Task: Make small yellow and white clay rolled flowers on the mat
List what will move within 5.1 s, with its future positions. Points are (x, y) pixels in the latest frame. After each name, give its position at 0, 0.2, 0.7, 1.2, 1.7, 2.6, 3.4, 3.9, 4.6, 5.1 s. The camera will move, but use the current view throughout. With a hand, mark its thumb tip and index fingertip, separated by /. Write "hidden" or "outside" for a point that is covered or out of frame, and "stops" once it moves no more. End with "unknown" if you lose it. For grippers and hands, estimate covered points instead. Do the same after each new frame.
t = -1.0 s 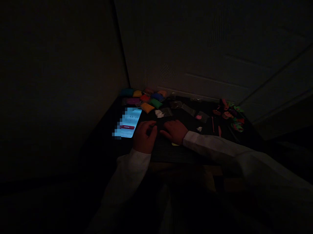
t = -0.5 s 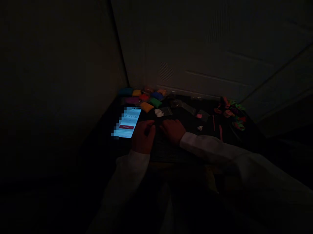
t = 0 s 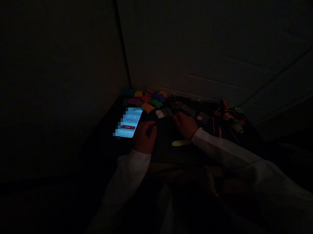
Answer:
yellow clay strip: (181, 143) (181, 143) (189, 141) (193, 141) (202, 139) (197, 141) (202, 141) stops
left hand: (154, 128)/(155, 123) (164, 133)/(165, 133) (177, 145)/(178, 142) (180, 144)/(180, 140) (182, 144)/(181, 140) (175, 136)/(173, 132) (189, 150)/(189, 141) (189, 152)/(189, 141) (185, 152)/(183, 139) (184, 152)/(182, 140)
right hand: (173, 119)/(175, 121) (182, 126)/(182, 127) (186, 145)/(184, 140) (186, 144)/(184, 141) (193, 143)/(190, 137) (193, 140)/(192, 139) (193, 152)/(192, 140) (195, 151)/(194, 139) (192, 152)/(193, 140) (190, 152)/(191, 140)

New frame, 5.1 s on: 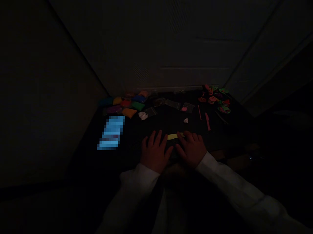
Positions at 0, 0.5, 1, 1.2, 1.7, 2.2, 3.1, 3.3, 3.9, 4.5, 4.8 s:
left hand: (172, 147)/(168, 135) (168, 145)/(165, 134) (158, 143)/(154, 132) stops
right hand: (177, 146)/(178, 133) (176, 145)/(177, 132) (173, 146)/(173, 132) (172, 146)/(173, 133) (170, 147)/(171, 133) (166, 148)/(169, 134) (162, 149)/(165, 135) (162, 149)/(164, 135) (160, 151)/(163, 135) (159, 152)/(162, 136) (159, 152)/(161, 137)

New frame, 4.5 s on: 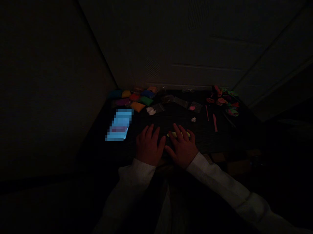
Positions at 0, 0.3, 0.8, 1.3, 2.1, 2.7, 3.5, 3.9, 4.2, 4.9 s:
left hand: (163, 138)/(160, 128) (159, 136)/(157, 127) (157, 135)/(155, 126) (158, 136)/(155, 127) (158, 135)/(155, 127) (158, 136)/(155, 127) (158, 136)/(156, 127) (158, 136)/(156, 127) (158, 136)/(155, 127) (172, 135)/(171, 130)
right hand: (166, 147)/(170, 133) (166, 147)/(168, 133) (164, 149)/(167, 133) (165, 148)/(171, 132) (172, 145)/(177, 131) (177, 145)/(182, 132) (184, 144)/(188, 131) (186, 144)/(191, 132) (188, 143)/(192, 132) (192, 133)/(191, 129)

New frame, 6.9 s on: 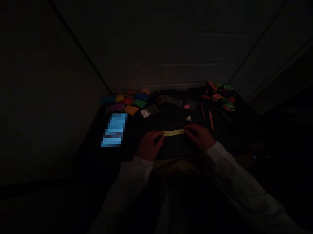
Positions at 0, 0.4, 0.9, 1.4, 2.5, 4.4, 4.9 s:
small white clay piece: (189, 118) (189, 118) (189, 118) (189, 118) (189, 118) (177, 129) hidden
left hand: (164, 137)/(164, 133) (168, 143)/(163, 130) (167, 142)/(164, 130) (173, 142)/(173, 132) (178, 142)/(177, 131) (162, 115)/(165, 100) (151, 116)/(134, 95)
right hand: (186, 132)/(183, 128) (183, 140)/(184, 128) (181, 140)/(182, 128) (176, 142)/(175, 131) (178, 142)/(177, 130) (188, 116)/(186, 94) (154, 118)/(162, 95)

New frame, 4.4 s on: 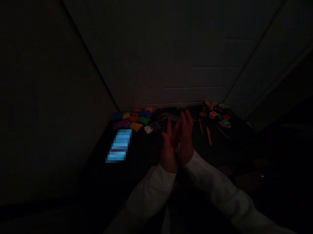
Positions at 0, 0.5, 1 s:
left hand: (165, 133)/(168, 120) (157, 135)/(145, 120) (154, 136)/(146, 117)
right hand: (187, 134)/(185, 116) (159, 136)/(166, 117) (166, 131)/(170, 115)

